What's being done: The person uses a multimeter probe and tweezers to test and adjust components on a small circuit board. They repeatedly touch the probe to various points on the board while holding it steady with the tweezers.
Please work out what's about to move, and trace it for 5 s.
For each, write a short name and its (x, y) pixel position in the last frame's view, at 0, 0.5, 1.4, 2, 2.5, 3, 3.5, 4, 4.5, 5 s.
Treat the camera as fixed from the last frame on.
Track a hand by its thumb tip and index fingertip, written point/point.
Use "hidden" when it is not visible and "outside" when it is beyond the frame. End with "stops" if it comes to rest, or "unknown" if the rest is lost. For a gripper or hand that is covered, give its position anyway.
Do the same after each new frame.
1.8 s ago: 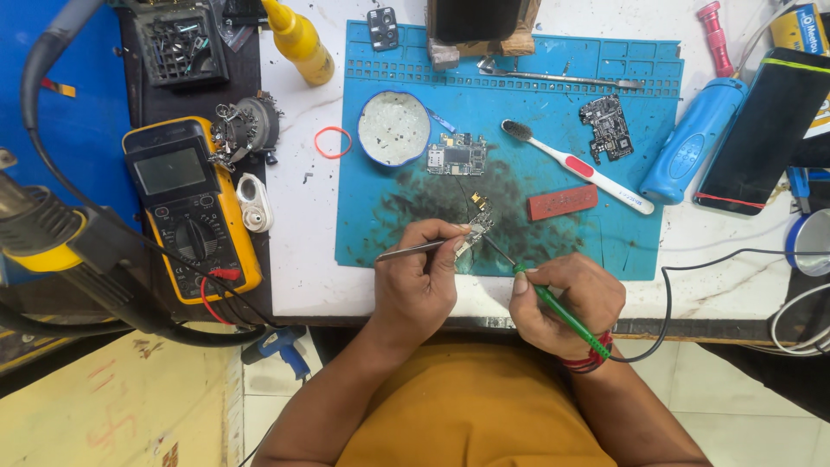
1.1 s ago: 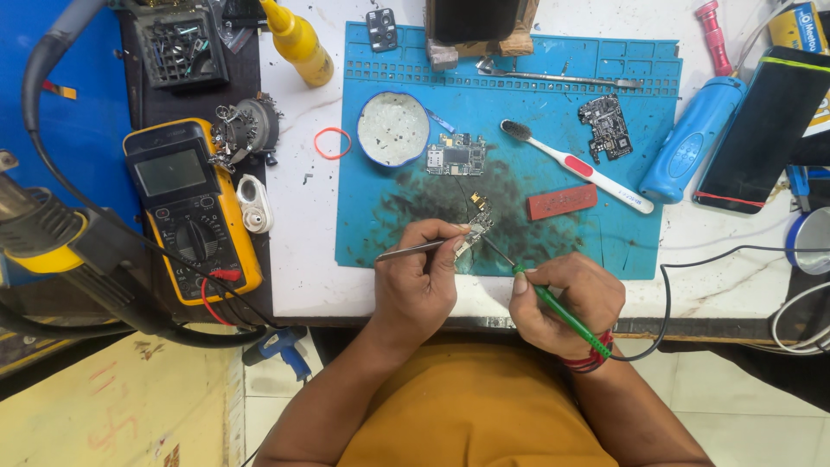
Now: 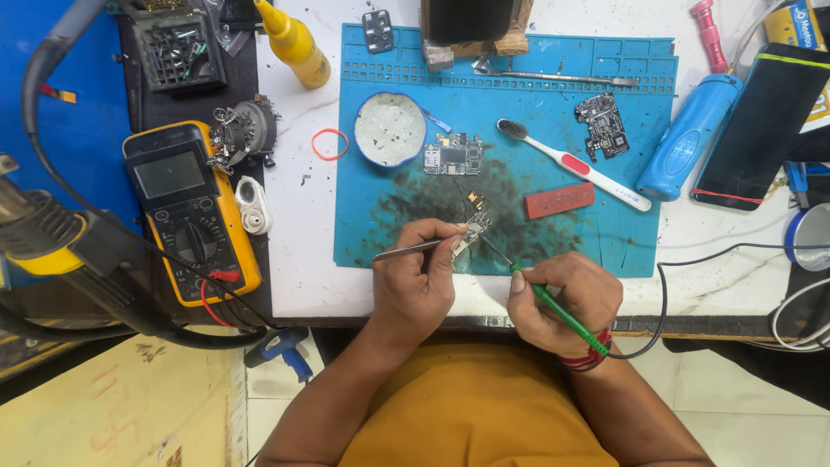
green-handled probe: (545, 296) (545, 296) (542, 297) (543, 296) (542, 296) (516, 267) (512, 253) (549, 270) (545, 277) (543, 278)
metal tweezers: (419, 246) (419, 246) (419, 247) (420, 246) (420, 247) (390, 247) (372, 245) (395, 235) (404, 236) (406, 239)
narrow circuit board: (469, 232) (470, 232) (470, 232) (471, 231) (471, 232) (461, 236) (471, 213) stops
left hand: (454, 238)/(450, 228) (454, 236)/(451, 228) (453, 236)/(451, 228) (453, 236)/(450, 228) (455, 236)/(451, 227) (426, 238)/(416, 227) (404, 236)/(393, 222) (428, 231)/(429, 227) (443, 228)/(440, 221) (444, 230)/(441, 224)
right hand: (520, 272)/(534, 274) (520, 271)/(534, 273) (518, 273)/(533, 274) (519, 271)/(533, 274) (519, 271)/(535, 274) (505, 247)/(495, 223) (475, 245)/(491, 227) (531, 255)/(536, 233) (522, 261)/(533, 258) (519, 261)/(530, 259)

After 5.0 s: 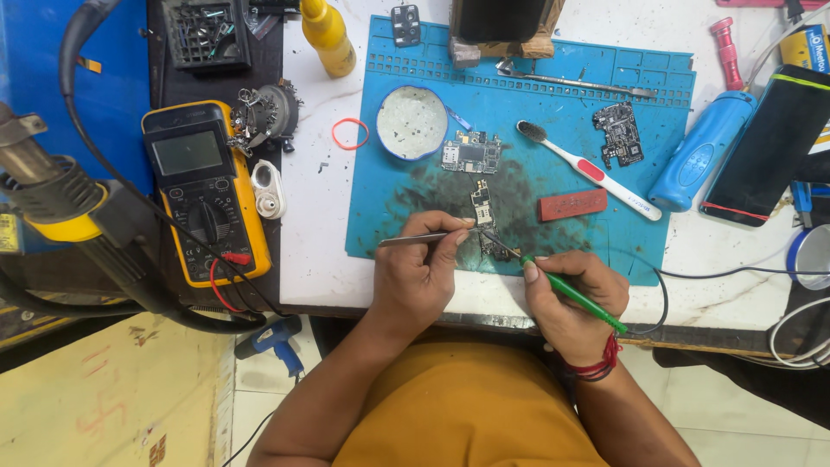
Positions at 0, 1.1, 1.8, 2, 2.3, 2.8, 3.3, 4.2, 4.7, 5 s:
green-handled probe: (555, 283) (559, 287) (582, 271) (570, 283) (573, 305) (511, 297) (551, 285) stops
metal tweezers: (423, 237) (425, 238) (409, 237) (407, 265) (399, 274) (388, 263) (435, 274) (438, 279) stops
narrow circuit board: (485, 217) (485, 217) (485, 217) (485, 217) (485, 217) (504, 223) (503, 209) stops
left hand: (461, 231)/(459, 224) (461, 231)/(459, 224) (446, 231)/(440, 219) (438, 248)/(428, 238) (437, 264)/(432, 241) (429, 255)/(430, 237) (469, 254)/(467, 241) (474, 255)/(473, 245) stops
right hand: (531, 265)/(543, 264) (536, 269)/(548, 271) (566, 249)/(572, 246) (551, 259)/(561, 257) (548, 280)/(554, 276) (482, 286)/(493, 266) (529, 266)/(545, 257) stops

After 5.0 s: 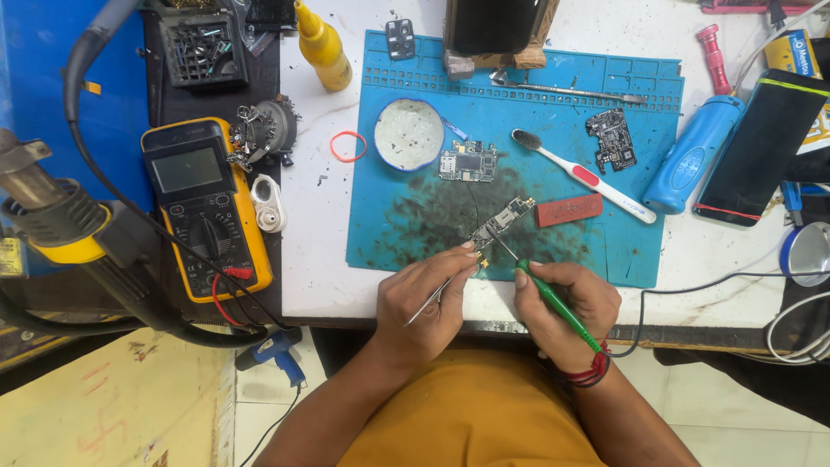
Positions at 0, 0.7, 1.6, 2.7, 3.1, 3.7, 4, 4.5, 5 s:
green-handled probe: (545, 293) (545, 291) (541, 293) (564, 299) (556, 297) (569, 292) (561, 296) (551, 295) (555, 291)
metal tweezers: (436, 293) (435, 292) (434, 287) (346, 183) (350, 184) (374, 208) (341, 186) (348, 181) (340, 187)
left hand: (469, 268)/(468, 260) (468, 267)/(467, 257) (466, 265)/(465, 258) (385, 168)/(383, 159) (389, 168)/(386, 159) (418, 198)/(416, 185) (381, 169)/(377, 157) (390, 165)/(387, 158) (384, 170)/(381, 160)
right hand: (521, 273)/(537, 269) (522, 270)/(537, 264) (518, 272)/(529, 268) (548, 288)/(558, 279) (541, 283)/(550, 277) (548, 280)/(556, 268) (542, 281)/(550, 273) (534, 280)/(543, 271) (538, 275)/(547, 267)

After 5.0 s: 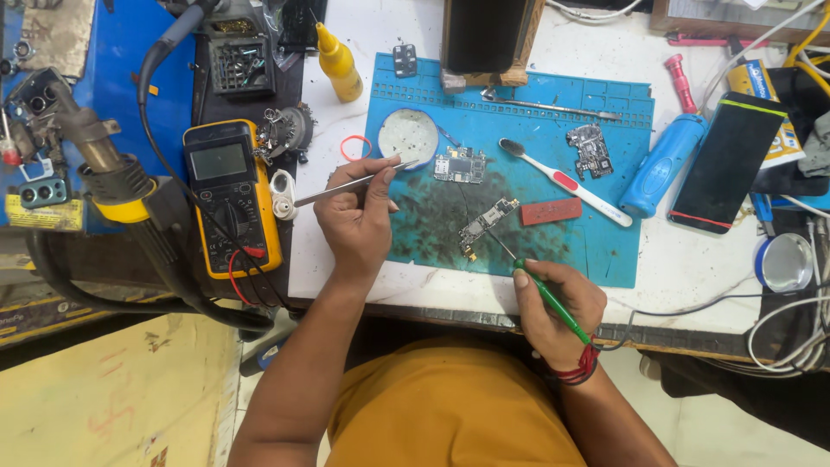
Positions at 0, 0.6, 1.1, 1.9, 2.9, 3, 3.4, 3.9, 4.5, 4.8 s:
metal tweezers: (351, 184) (360, 176) (359, 180) (372, 214) (426, 240) stops
left hand: (389, 172)/(387, 164) (396, 163)/(394, 157) (394, 167)/(392, 161) (416, 203)/(415, 196) (458, 232)/(458, 224) stops

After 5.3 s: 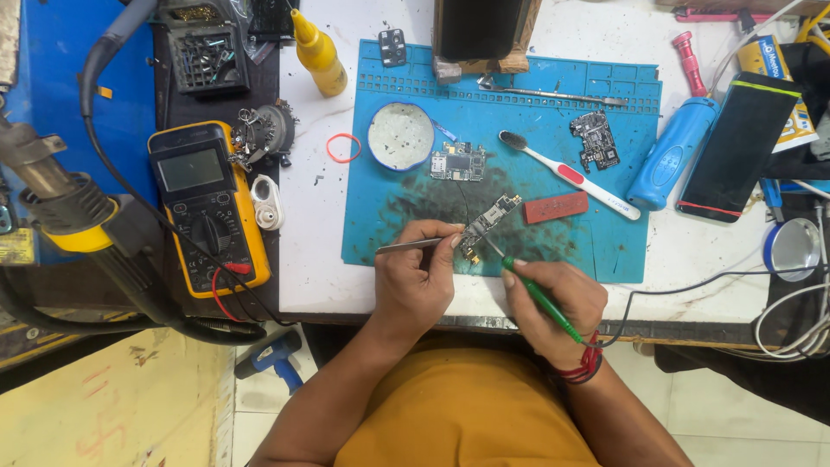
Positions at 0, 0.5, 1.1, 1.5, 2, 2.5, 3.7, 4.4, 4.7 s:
green-handled probe: (533, 291) (530, 292) (533, 291) (532, 291) (530, 293) (530, 293) (537, 266) (523, 284) (530, 284)
metal tweezers: (420, 244) (420, 244) (420, 244) (419, 245) (416, 243) (416, 243) (410, 246) (397, 257) (401, 250)
narrow circuit board: (489, 218) (489, 218) (489, 218) (489, 218) (489, 218) (489, 218) (490, 229) (477, 252) (482, 251)
left hand: (453, 236)/(452, 228) (454, 237)/(453, 229) (454, 236)/(452, 228) (455, 237)/(452, 229) (451, 234)/(451, 226) (450, 234)/(449, 226) (446, 241)/(443, 232) (437, 250)/(433, 238) (437, 244)/(438, 235)
right hand: (511, 276)/(520, 265) (507, 277)/(518, 268) (512, 275)/(521, 268) (510, 276)/(519, 268) (507, 279)/(518, 270) (507, 279)/(516, 269) (530, 263)/(518, 236) (497, 276)/(501, 253) (502, 282)/(524, 235)

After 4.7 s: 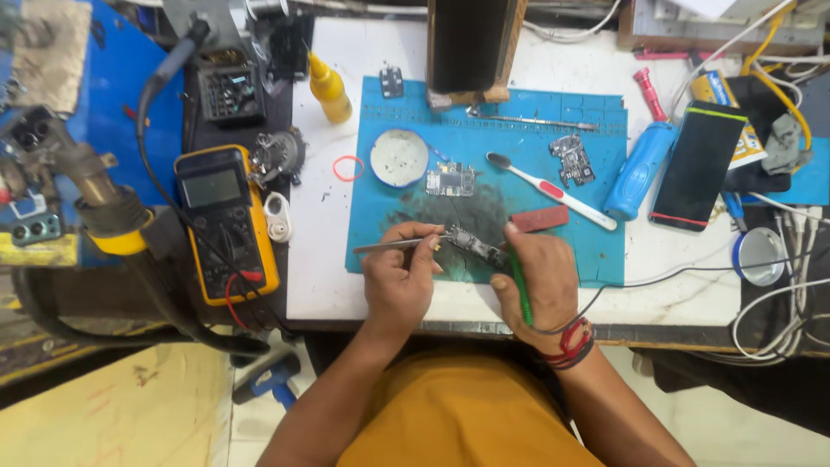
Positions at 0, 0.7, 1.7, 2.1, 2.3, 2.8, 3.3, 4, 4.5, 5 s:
green-handled probe: (517, 272) (527, 279) (522, 278) (524, 278) (524, 276) (524, 274) (523, 276) (529, 271) (518, 263) (509, 288)
right hand: (493, 272)/(510, 228) (508, 265)/(514, 258) (503, 266)/(509, 257) (505, 266)/(509, 258) (504, 265)/(509, 257) (506, 263)/(512, 252) (503, 266)/(508, 259) (507, 257)/(507, 239) (483, 261)/(502, 236) (488, 289)/(496, 252)

